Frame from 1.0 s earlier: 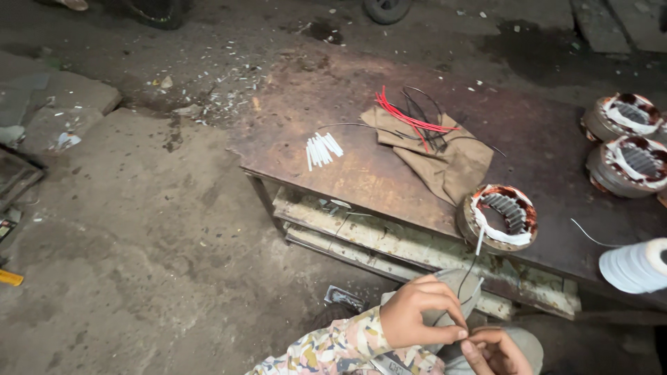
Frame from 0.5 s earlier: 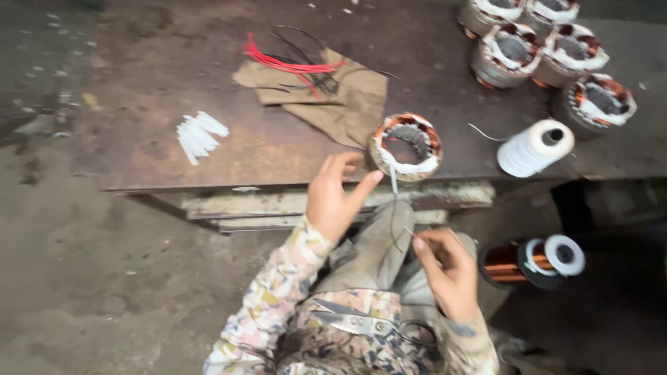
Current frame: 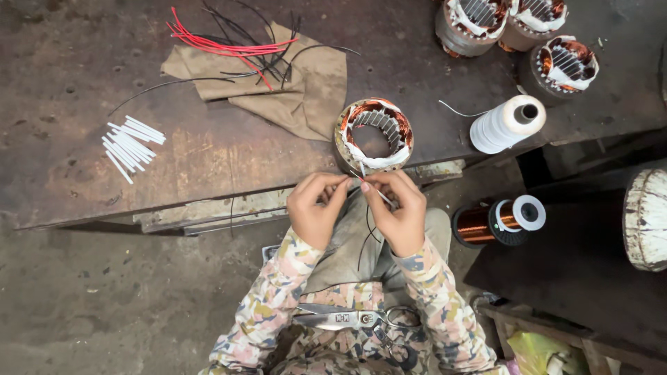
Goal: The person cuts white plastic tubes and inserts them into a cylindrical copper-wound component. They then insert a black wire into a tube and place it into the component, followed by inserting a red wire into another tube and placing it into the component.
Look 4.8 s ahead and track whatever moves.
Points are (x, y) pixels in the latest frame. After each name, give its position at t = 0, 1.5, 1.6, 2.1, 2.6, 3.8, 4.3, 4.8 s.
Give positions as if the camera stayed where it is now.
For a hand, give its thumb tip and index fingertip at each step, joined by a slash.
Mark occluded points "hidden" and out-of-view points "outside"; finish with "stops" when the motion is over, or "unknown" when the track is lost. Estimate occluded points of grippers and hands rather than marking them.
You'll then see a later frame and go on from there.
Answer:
black lead wire: (373, 229) (398, 230) (400, 229) (387, 229) (386, 226) (372, 228) stops
white plastic tube: (379, 194) (393, 186) (391, 184) hidden hidden hidden hidden hidden
left hand: (346, 185)/(341, 179) (362, 186)/(365, 175) (359, 184)/(364, 173) (336, 169)/(330, 161) (338, 173)/(341, 164) (340, 193)/(336, 185) (339, 196)/(337, 187) (347, 206)/(344, 197)
right hand: (366, 185)/(370, 178) (374, 183)/(374, 175) (373, 182)/(373, 174) (354, 176)/(353, 165) (362, 177)/(355, 168) (351, 189)/(346, 184) (351, 191)/(348, 184) (352, 187)/(354, 183)

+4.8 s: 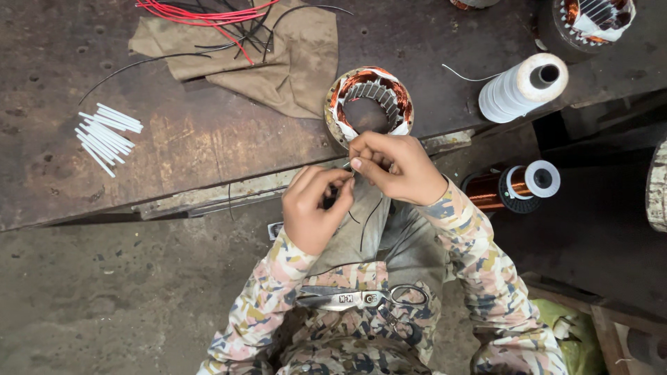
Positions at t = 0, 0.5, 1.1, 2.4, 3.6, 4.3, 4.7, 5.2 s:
black lead wire: (377, 206) (379, 204) (379, 204) (383, 203) (393, 210) (393, 211) (390, 204) (389, 203)
left hand: (349, 185)/(345, 175) (345, 175)/(342, 167) (345, 176)/(342, 169) (342, 173)/(330, 148) (345, 164)/(348, 149) (351, 166)/(349, 155) (348, 149)/(354, 152) (350, 151)/(352, 157)
right hand: (354, 163)/(356, 158) (355, 164)/(353, 163) (355, 165)/(355, 162) (357, 164)/(358, 162) (361, 153)/(361, 149) stops

